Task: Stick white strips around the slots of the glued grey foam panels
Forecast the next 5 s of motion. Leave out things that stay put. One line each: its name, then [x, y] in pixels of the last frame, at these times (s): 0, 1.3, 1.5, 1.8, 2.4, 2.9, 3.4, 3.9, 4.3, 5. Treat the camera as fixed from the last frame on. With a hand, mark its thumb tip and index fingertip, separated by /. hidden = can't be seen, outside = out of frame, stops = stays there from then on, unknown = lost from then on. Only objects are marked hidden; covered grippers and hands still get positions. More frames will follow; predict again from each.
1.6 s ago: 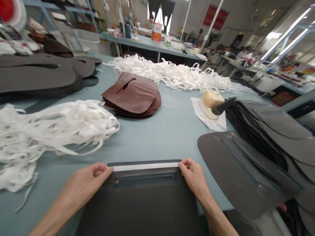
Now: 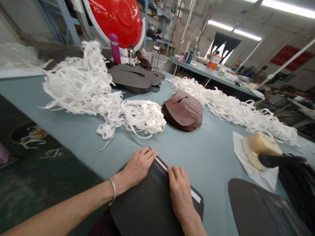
grey foam panel with slot: [150, 200] [157, 200] [156, 194] [156, 194] [156, 194] [156, 194] [156, 194] [156, 194] [156, 194] [147, 192]
left hand: [150, 160]/[159, 154] [172, 190]/[180, 183] [171, 189]/[180, 182] [171, 191]/[179, 182] [167, 180]/[173, 173] [173, 185]/[181, 179] [175, 188]/[182, 182] [166, 170]/[173, 162] [167, 175]/[174, 169] [175, 188]/[181, 181]
right hand: [173, 177]/[168, 170] [188, 182]/[190, 189] [184, 181]/[188, 186] [181, 176]/[183, 181] [186, 175]/[184, 179] [187, 175]/[187, 181] [186, 174]/[185, 178] [179, 171]/[174, 172] [183, 179]/[178, 180] [187, 194]/[181, 187]

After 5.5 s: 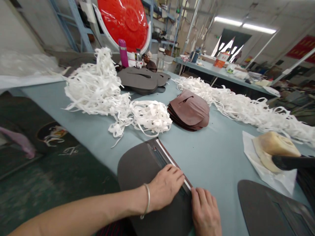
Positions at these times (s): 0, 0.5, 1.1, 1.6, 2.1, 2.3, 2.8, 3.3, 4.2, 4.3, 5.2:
grey foam panel with slot: [154, 187] [167, 197] [169, 199] [169, 198] [166, 173] [170, 188] stops
long white strip: [173, 165] [184, 164] stops
white strip: [117, 142] [117, 142] [117, 142] [117, 142] [117, 142] [117, 142] [124, 151] [167, 171] [183, 173] [184, 174] [180, 172]
left hand: [178, 182]/[184, 176] [156, 164]/[163, 159] [158, 166]/[163, 160] [157, 164]/[163, 160] [142, 147]/[147, 146] [110, 135]/[116, 128] [114, 130]/[119, 125] [170, 172]/[171, 164] [163, 156]/[162, 159] [163, 156]/[162, 159] [164, 157]/[159, 159]
right hand: [195, 199]/[190, 190] [189, 183]/[185, 176] [207, 213]/[204, 205] [208, 211]/[204, 198] [171, 165]/[168, 164] [138, 149]/[133, 152] [142, 166]/[138, 171] [174, 175]/[171, 176] [209, 190]/[208, 195] [210, 190]/[208, 195] [212, 194]/[211, 197]

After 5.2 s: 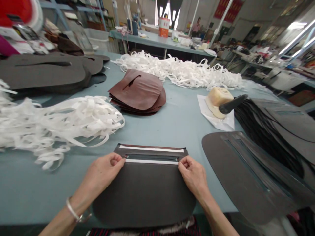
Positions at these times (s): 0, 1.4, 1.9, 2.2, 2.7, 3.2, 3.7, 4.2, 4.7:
white strip: [151, 162] [139, 166] [156, 171] [157, 171] [151, 170] [137, 164] [152, 171] [135, 166] [155, 174]
left hand: [125, 159]/[120, 164] [114, 162]/[111, 152] [114, 169]/[119, 159] [114, 170]/[123, 158] [111, 164]/[118, 154] [108, 163]/[115, 153] [108, 163]/[115, 156] [111, 166]/[119, 160] [115, 171]/[122, 162]
right hand: [183, 164]/[182, 168] [161, 170]/[163, 172] [128, 160]/[125, 162] [129, 161]/[127, 164] [124, 159]/[123, 162] [154, 170]/[154, 169] [122, 159]/[117, 160] [150, 176]/[144, 173] [129, 169]/[125, 166]

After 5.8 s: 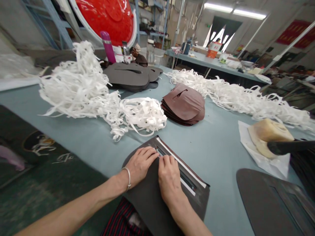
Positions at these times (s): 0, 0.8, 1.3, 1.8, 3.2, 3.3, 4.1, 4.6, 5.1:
grey foam panel with slot: [162, 187] [162, 187] [162, 187] [162, 187] [190, 178] [186, 172] [184, 167] stops
white strip: [181, 180] [176, 174] [174, 172] [175, 170] [192, 174] stops
white strip: hidden hidden hidden hidden hidden hidden [123, 132] [137, 154] [152, 156]
left hand: [150, 160]/[159, 155] [151, 161]/[160, 155] [166, 177]/[170, 166] [158, 166]/[161, 156] [161, 166]/[167, 156] [161, 171]/[166, 159] [121, 139]/[122, 130] [122, 132]/[124, 125] [121, 144]/[128, 135]
right hand: [164, 164]/[160, 160] [193, 204]/[188, 191] [195, 206]/[188, 191] [196, 204]/[190, 192] [206, 166]/[205, 162] [203, 172]/[202, 170] [126, 134]/[125, 136] [151, 172]/[151, 176] [160, 167]/[160, 176]

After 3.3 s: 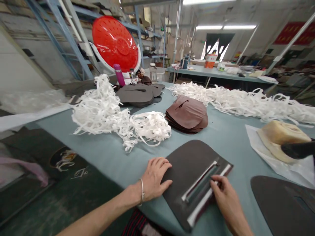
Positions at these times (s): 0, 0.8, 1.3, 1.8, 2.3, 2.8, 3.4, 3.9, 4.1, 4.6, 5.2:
grey foam panel with slot: [193, 178] [189, 172] [189, 172] [189, 172] [188, 177] [179, 166] stops
white strip: hidden [134, 144] [147, 163] [161, 165] [205, 157] [184, 169] [178, 181] [179, 181] [179, 180] [174, 178] [173, 179]
left hand: [170, 179]/[173, 167] [133, 150]/[134, 142] [134, 144]/[136, 138] [134, 155]/[139, 146] [133, 154]/[136, 147] [176, 175]/[182, 167] [156, 175]/[155, 179] [154, 173]/[153, 176] [153, 173]/[152, 176] [149, 176]/[155, 172] [153, 186]/[161, 173]
right hand: [212, 180]/[212, 178] [137, 146]/[136, 147] [161, 179]/[161, 183] [169, 175]/[169, 183] [218, 175]/[217, 178] [192, 192]/[187, 196] [203, 188]/[204, 194] [204, 187]/[207, 194] [204, 187]/[207, 194] [202, 189]/[202, 195] [204, 190]/[204, 193]

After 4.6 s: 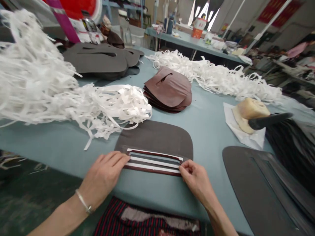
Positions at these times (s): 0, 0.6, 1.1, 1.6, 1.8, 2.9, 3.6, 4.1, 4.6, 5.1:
white strip: [154, 162] [153, 162] [146, 161] [149, 161] [147, 160] [148, 163] [147, 162] [157, 169] [144, 158] [154, 167]
left hand: [124, 165]/[132, 159] [130, 173]/[139, 159] [129, 165]/[138, 155] [127, 157]/[133, 152] [127, 158]/[132, 152] [129, 159]/[136, 153] [132, 161]/[139, 154] stops
right hand: [182, 167]/[183, 172] [184, 167]/[184, 170] [163, 168]/[160, 171] [167, 160]/[164, 165] [166, 161]/[164, 166] [156, 167]/[151, 165] [154, 173]/[149, 165] [182, 191]/[175, 185] [148, 166]/[145, 161] [167, 182]/[163, 174]

